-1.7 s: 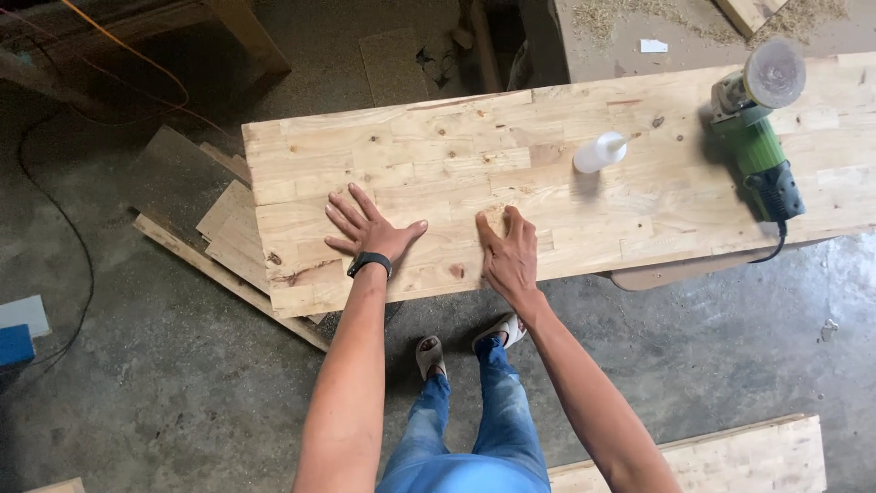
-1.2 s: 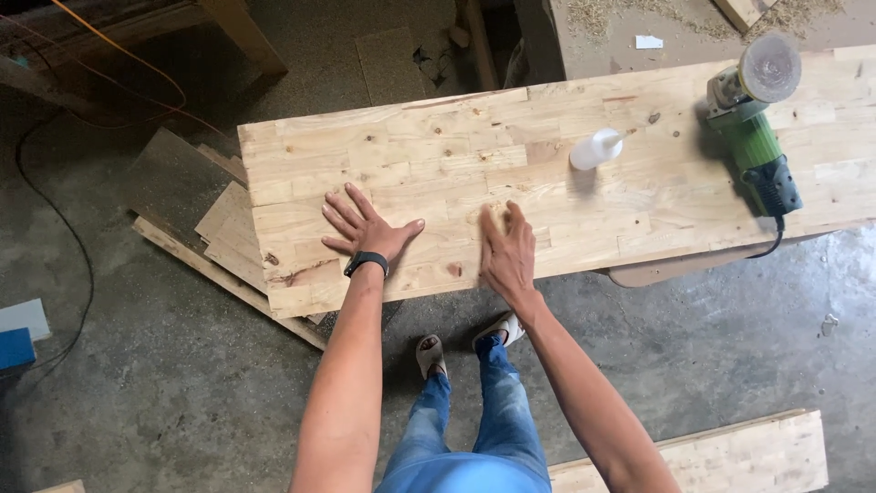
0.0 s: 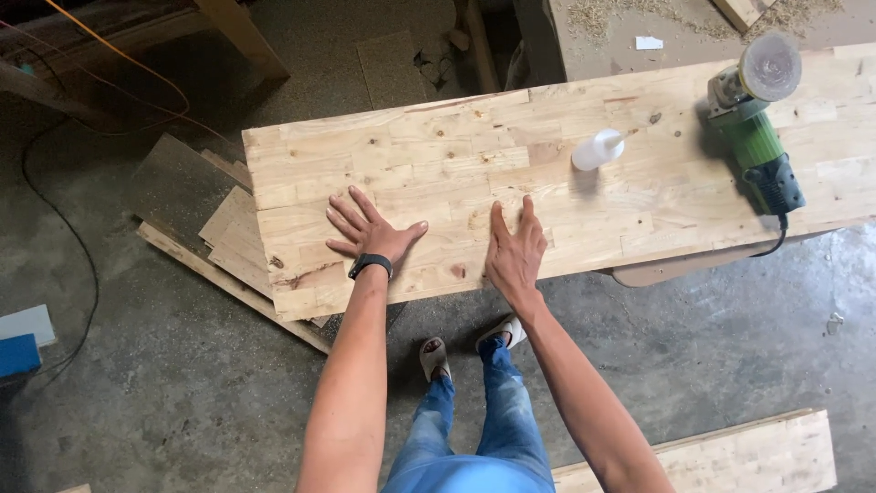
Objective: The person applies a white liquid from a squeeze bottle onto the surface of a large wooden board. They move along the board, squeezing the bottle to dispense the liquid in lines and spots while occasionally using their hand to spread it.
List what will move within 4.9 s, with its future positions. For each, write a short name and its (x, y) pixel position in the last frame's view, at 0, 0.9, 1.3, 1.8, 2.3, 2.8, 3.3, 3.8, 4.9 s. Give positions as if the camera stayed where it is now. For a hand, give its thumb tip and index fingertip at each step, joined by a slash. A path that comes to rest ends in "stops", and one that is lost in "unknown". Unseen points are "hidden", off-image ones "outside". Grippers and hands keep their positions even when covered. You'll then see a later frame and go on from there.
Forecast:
white plastic squeeze bottle: (598, 151) (598, 151) (598, 151) (598, 151) (598, 151) (598, 151) (598, 151) (598, 151) (532, 254)
right hand: (496, 230)/(495, 205) (504, 227)/(497, 206) (497, 246)/(506, 220) (495, 234)/(498, 206) (507, 225)/(505, 199) (498, 241)/(481, 209) (497, 251)/(485, 212) (526, 235)/(530, 216) (515, 267)/(537, 257)

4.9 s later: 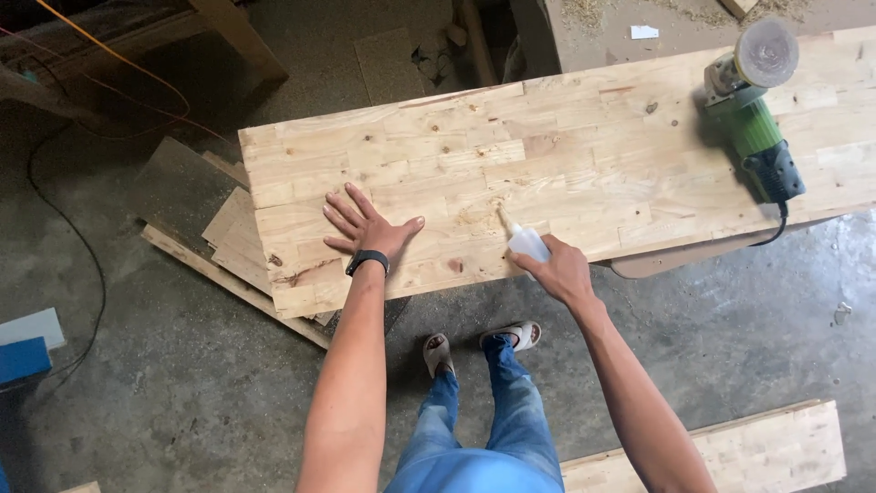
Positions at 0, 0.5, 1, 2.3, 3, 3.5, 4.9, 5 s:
white plastic squeeze bottle: (527, 245) (524, 239) (523, 236) (639, 195) stops
left hand: (425, 222)/(347, 187) (425, 221)/(347, 188) (424, 221)/(347, 188) (427, 223)/(367, 185) (488, 244)/(480, 207) (501, 270)/(507, 233) (498, 271)/(501, 244) (498, 272)/(501, 245)
right hand: (510, 258)/(533, 249) (507, 253)/(531, 245) (511, 252)/(537, 241) (611, 189)/(654, 191) (603, 223)/(653, 191) (597, 239)/(665, 195) (599, 243)/(675, 201) (599, 243)/(676, 201)

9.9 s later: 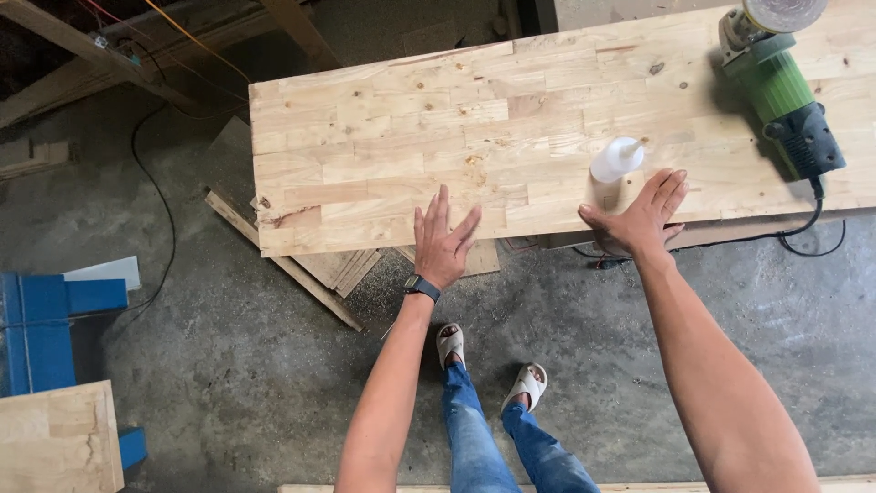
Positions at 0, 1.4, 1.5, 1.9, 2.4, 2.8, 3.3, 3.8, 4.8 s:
white plastic squeeze bottle: (617, 159) (617, 159) (617, 159) (617, 159) (617, 159) (617, 159) (617, 159) (617, 159) (504, 268)
left hand: (475, 236)/(481, 208) (476, 237)/(481, 215) (476, 237)/(480, 213) (476, 238)/(478, 213) (477, 239)/(474, 224) (477, 237)/(479, 211) (475, 236)/(476, 206) (460, 255)/(431, 185) (459, 246)/(435, 186)
right hand: (579, 214)/(667, 172) (580, 213)/(666, 171) (580, 213)/(666, 171) (580, 213)/(667, 170) (580, 214)/(667, 171) (581, 213)/(666, 171) (581, 213)/(667, 172) (587, 187)/(675, 161) (487, 276)/(520, 278)

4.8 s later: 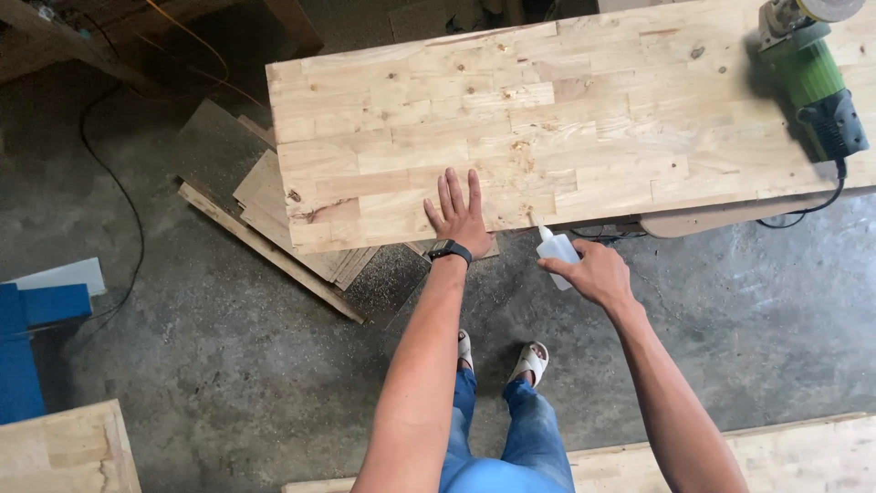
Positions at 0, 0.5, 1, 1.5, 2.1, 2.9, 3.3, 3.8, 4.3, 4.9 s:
white plastic squeeze bottle: (557, 256) (554, 254) (553, 255) (586, 262) outside outside outside stops
green angle grinder with sanding disc: (813, 74) (813, 74) (813, 74) (813, 74) (813, 74) (813, 74) (813, 74) (795, 64) (684, 85) (672, 96)
left hand: (494, 235)/(471, 174) (494, 236)/(472, 175) (489, 237)/(472, 174) (490, 235)/(470, 173) (496, 237)/(463, 170) (475, 237)/(435, 187) (475, 237)/(439, 189) (471, 235)/(430, 196) (474, 217)/(452, 176) (691, 148)/(642, 132)
right hand: (539, 265)/(566, 265) (537, 264)/(564, 264) (539, 264)/(564, 261) (564, 277)/(590, 263) (851, 199)/outside outside outside (771, 81)/(781, 65) (655, 102)/(691, 87) (843, 136)/(870, 127)

